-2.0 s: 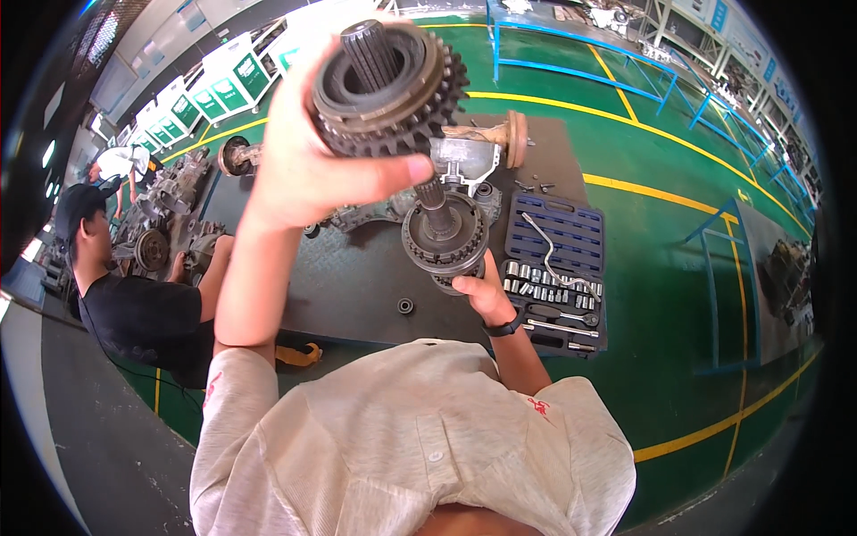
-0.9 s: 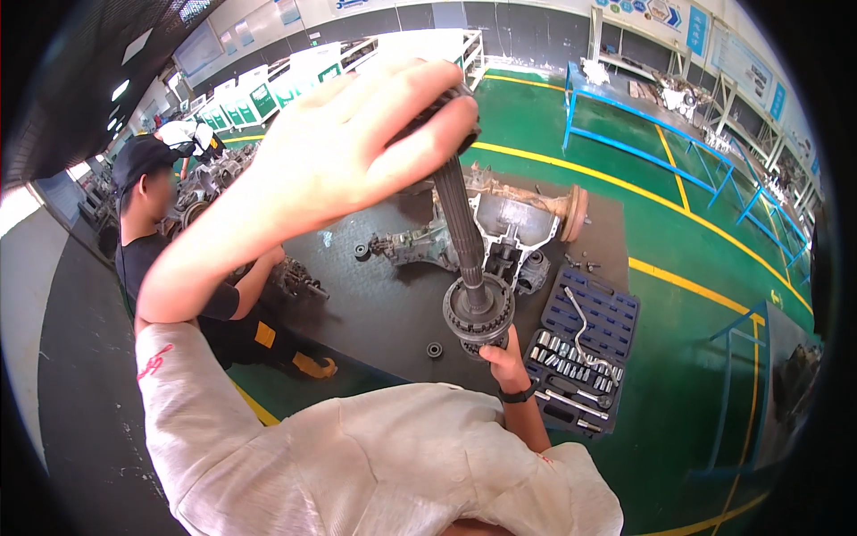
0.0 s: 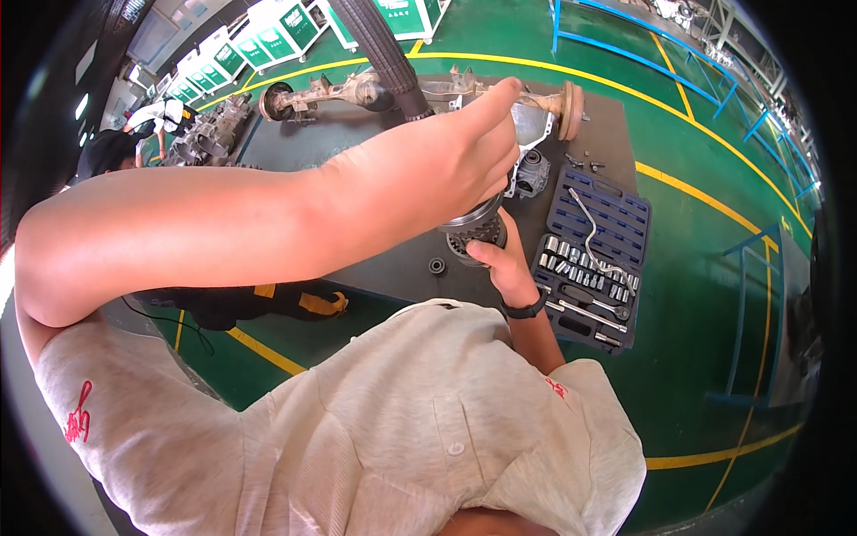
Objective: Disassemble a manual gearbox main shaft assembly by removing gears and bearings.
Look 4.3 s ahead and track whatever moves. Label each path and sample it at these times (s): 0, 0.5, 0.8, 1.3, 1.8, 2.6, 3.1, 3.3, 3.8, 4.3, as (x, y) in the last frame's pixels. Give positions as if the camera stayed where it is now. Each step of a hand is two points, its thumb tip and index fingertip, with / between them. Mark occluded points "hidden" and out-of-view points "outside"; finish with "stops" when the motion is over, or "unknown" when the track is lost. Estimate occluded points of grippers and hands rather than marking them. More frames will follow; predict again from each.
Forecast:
gearbox main shaft assembly: (469, 212) (464, 195) (466, 167) (465, 125) (495, 114) (479, 140) (513, 159) (536, 166) (559, 220) (546, 226)
helical gear with brass ring: (435, 103) (478, 168) (468, 156) (439, 60) (444, 88) outside (318, 155) (319, 174) (401, 269) (399, 270)
left hand: (439, 159)/(479, 140) (433, 148)/(486, 127) (354, 167)/(310, 49) (397, 74)/(527, 28) (480, 185)/(501, 15) outside (227, 70)/(222, 48) (341, 181)/(326, 164) (401, 280)/(395, 268) (393, 290)/(389, 286)
right hand: (469, 247)/(464, 199) (475, 242)/(467, 191) (480, 233)/(466, 180) (485, 189)/(449, 153) (494, 202)/(477, 156) (475, 223)/(463, 172) (486, 239)/(484, 178) (513, 236)/(511, 181) (536, 243)/(531, 207) (514, 262)/(517, 212)

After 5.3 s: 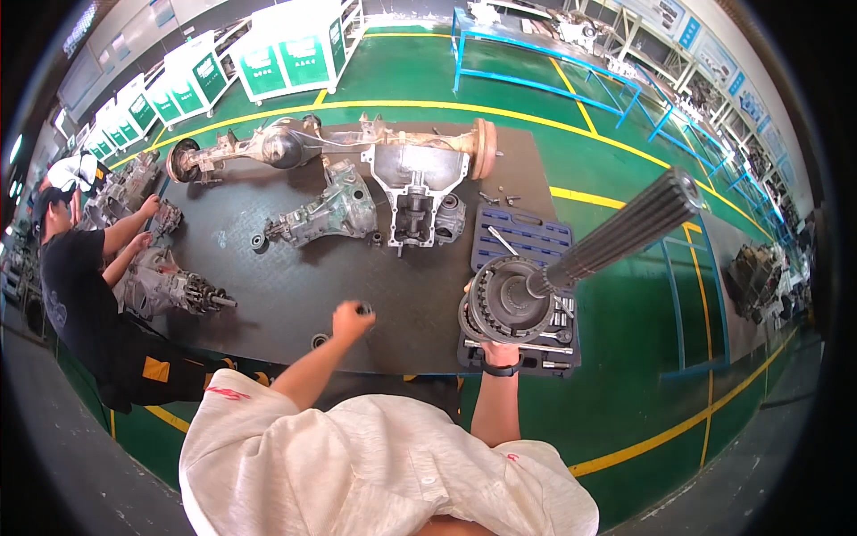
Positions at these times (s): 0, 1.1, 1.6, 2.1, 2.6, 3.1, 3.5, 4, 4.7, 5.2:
gearbox main shaft assembly: (525, 291) (480, 243) (483, 243) (492, 233) (547, 207) (513, 234) (524, 227) (542, 227) (546, 239) (543, 246)
helical gear with brass ring: (320, 342) (320, 342) (320, 342) (320, 342) (320, 342) (323, 343) (325, 344) (324, 344) (328, 347) (311, 321)
dark ring bearing: (364, 311) (671, 178) (584, 253) (601, 241) (556, 194) (514, 224) (528, 215) (547, 212) (552, 225) (550, 235)
left hand: (369, 314)/(359, 310) (534, 217)/(595, 134) (515, 285)/(555, 210) (523, 273)/(559, 186) (295, 246)/(280, 235) (337, 350)/(312, 335) (336, 347)/(315, 333) (320, 344)/(318, 339) (322, 344)/(320, 338) (305, 320)/(308, 312)
right hand: (509, 326)/(499, 296) (498, 318)/(475, 246) (508, 317)/(478, 241) (512, 311)/(481, 243) (512, 274)/(485, 227) (477, 288)/(462, 234) (484, 285)/(468, 235) (504, 281)/(477, 234) (503, 292)/(481, 242) (503, 297)/(492, 245)

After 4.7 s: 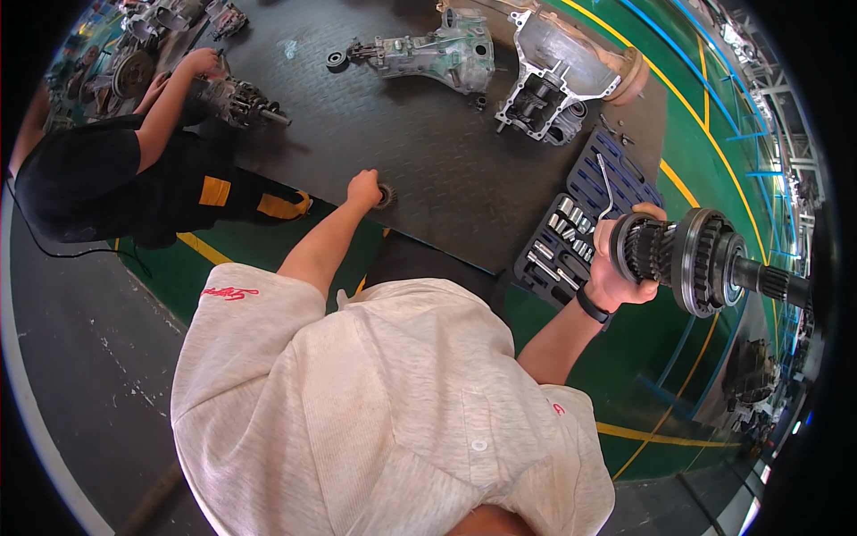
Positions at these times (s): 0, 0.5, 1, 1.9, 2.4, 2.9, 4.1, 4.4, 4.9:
gearbox main shaft assembly: (707, 264) (694, 260) (610, 216) (600, 202) (609, 191) (612, 180) hidden (790, 324) (675, 258)
helical gear with brass ring: (382, 196) (378, 166) (406, 8) hidden hidden (746, 289) hidden hidden (691, 263)
dark ring bearing: (730, 269) (712, 265) (608, 220) (599, 204) (609, 194) hidden hidden hidden hidden
left hand: (375, 191)/(375, 183) (371, 162)/(377, 154) (396, 14)/(416, 1) unknown
right hand: (650, 283)/(641, 204) (642, 282)/(643, 212) (570, 271)/(586, 213) (590, 275)/(600, 203) (600, 269)/(608, 195) (600, 263)/(610, 191) (766, 336)/(755, 262) (723, 348)/(724, 242) (605, 266)/(609, 206)

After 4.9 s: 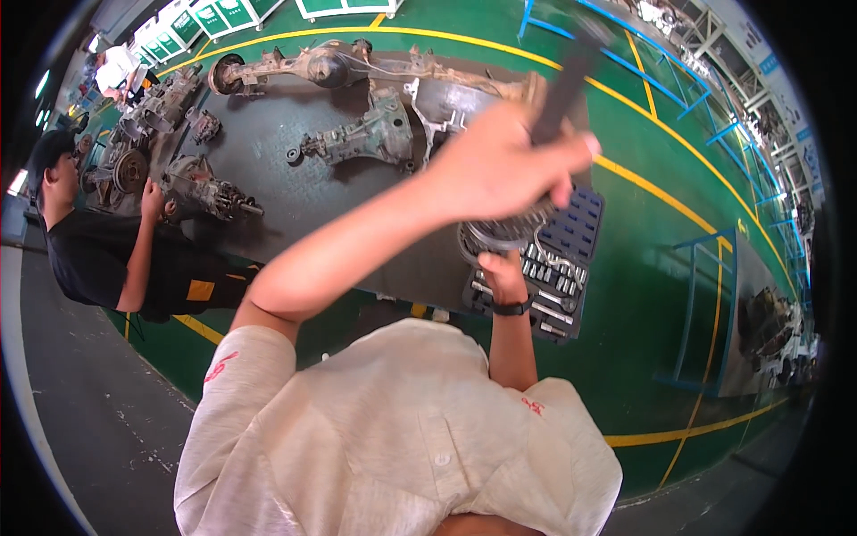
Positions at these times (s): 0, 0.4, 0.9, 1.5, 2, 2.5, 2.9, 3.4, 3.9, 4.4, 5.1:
gearbox main shaft assembly: (512, 221) (622, 183) (566, 222) (380, 226) (368, 249) (343, 216) (339, 204) (340, 202) (343, 201) (341, 198) (339, 186)
helical gear with brass ring: (525, 217) (547, 220) (574, 225) (371, 221) (358, 246) (328, 217) (326, 207) (323, 207) (324, 207) (322, 204) (324, 188)
left hand: (590, 151)/(560, 185) (650, 219)/(636, 175) (617, 163)/(599, 185) (374, 198)/(379, 205) (354, 232)/(359, 234) (320, 211)/(324, 210) (316, 205)/(318, 204) (315, 211)/(313, 211) (313, 207)/(310, 216) (313, 203)/(312, 211) (316, 186)/(317, 193)

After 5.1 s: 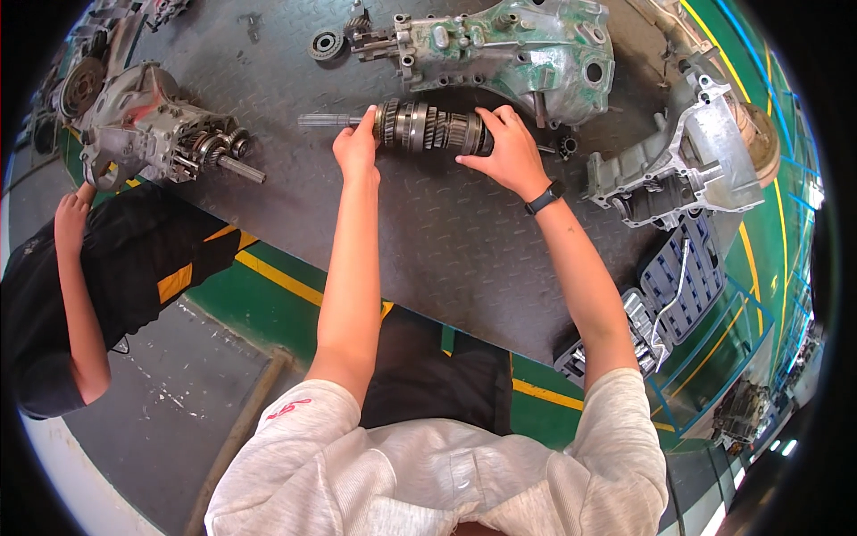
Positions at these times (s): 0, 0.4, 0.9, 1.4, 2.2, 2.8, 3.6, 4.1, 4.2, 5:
silver gearbox casing half: (683, 161) (683, 161) (683, 161) (683, 161) (685, 165) (584, 288) (549, 273) (553, 282) (549, 290) (549, 290)
left hand: (369, 109)/(370, 120) (368, 100)/(371, 114) (354, 104)/(365, 113) (570, 164)/(554, 137) (657, 117)/(655, 114) (592, 248)/(593, 241) (568, 226)/(561, 228) (572, 220)/(559, 198) (524, 204)/(515, 187) (352, 120)/(347, 113)
right hand: (464, 159)/(480, 114) (466, 147)/(489, 109) (470, 153)/(496, 112) (689, 240)/(702, 237) (712, 187)/(708, 177) (604, 330)/(600, 317) (571, 312)/(566, 304) (574, 335)/(561, 343) (584, 343)/(576, 361) (491, 132)/(493, 117)

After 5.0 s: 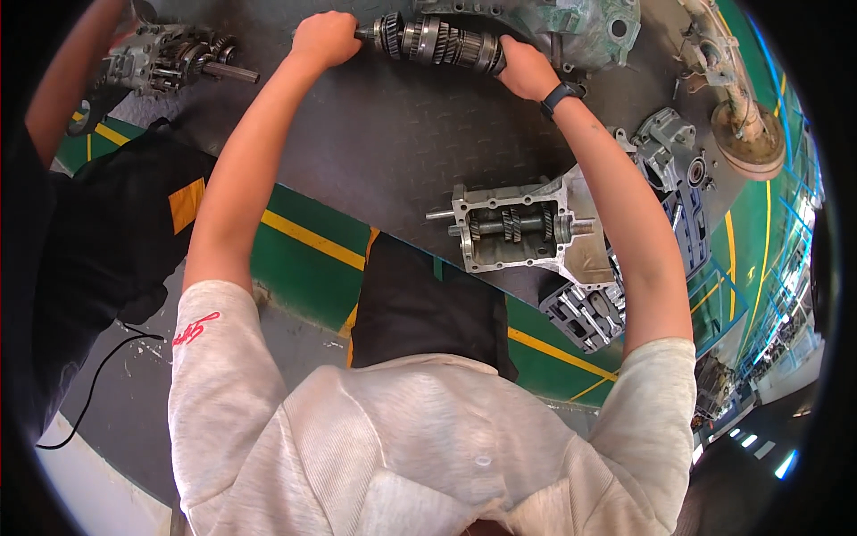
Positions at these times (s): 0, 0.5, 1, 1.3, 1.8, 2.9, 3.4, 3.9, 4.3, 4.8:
gearbox main shaft assembly: (431, 42) (432, 60) (450, 106) (502, 226) (507, 239) (498, 231) (504, 225) (498, 220) (501, 224) (505, 231)
helical gear with brass ring: (388, 36) (387, 54) (385, 105) (447, 233) (465, 255) (457, 247) (464, 239) (460, 240) (464, 239) (468, 245)
left hand: (354, 39)/(349, 33) (360, 61)/(360, 58) (356, 119)/(357, 113) (414, 236)/(412, 231) (440, 255)/(436, 252) (433, 246)/(427, 243) (441, 241)/(437, 238) (437, 241)/(440, 224) (439, 247)/(448, 228) (437, 250)/(449, 232)
right hand: (502, 67)/(506, 52) (502, 77)/(497, 63) (545, 139)/(539, 103) (569, 253)/(574, 201) (569, 258)/(564, 216) (577, 243)/(567, 227) (599, 236)/(603, 224) (586, 222)/(595, 215) (586, 222)/(591, 211) (591, 228)/(592, 204)

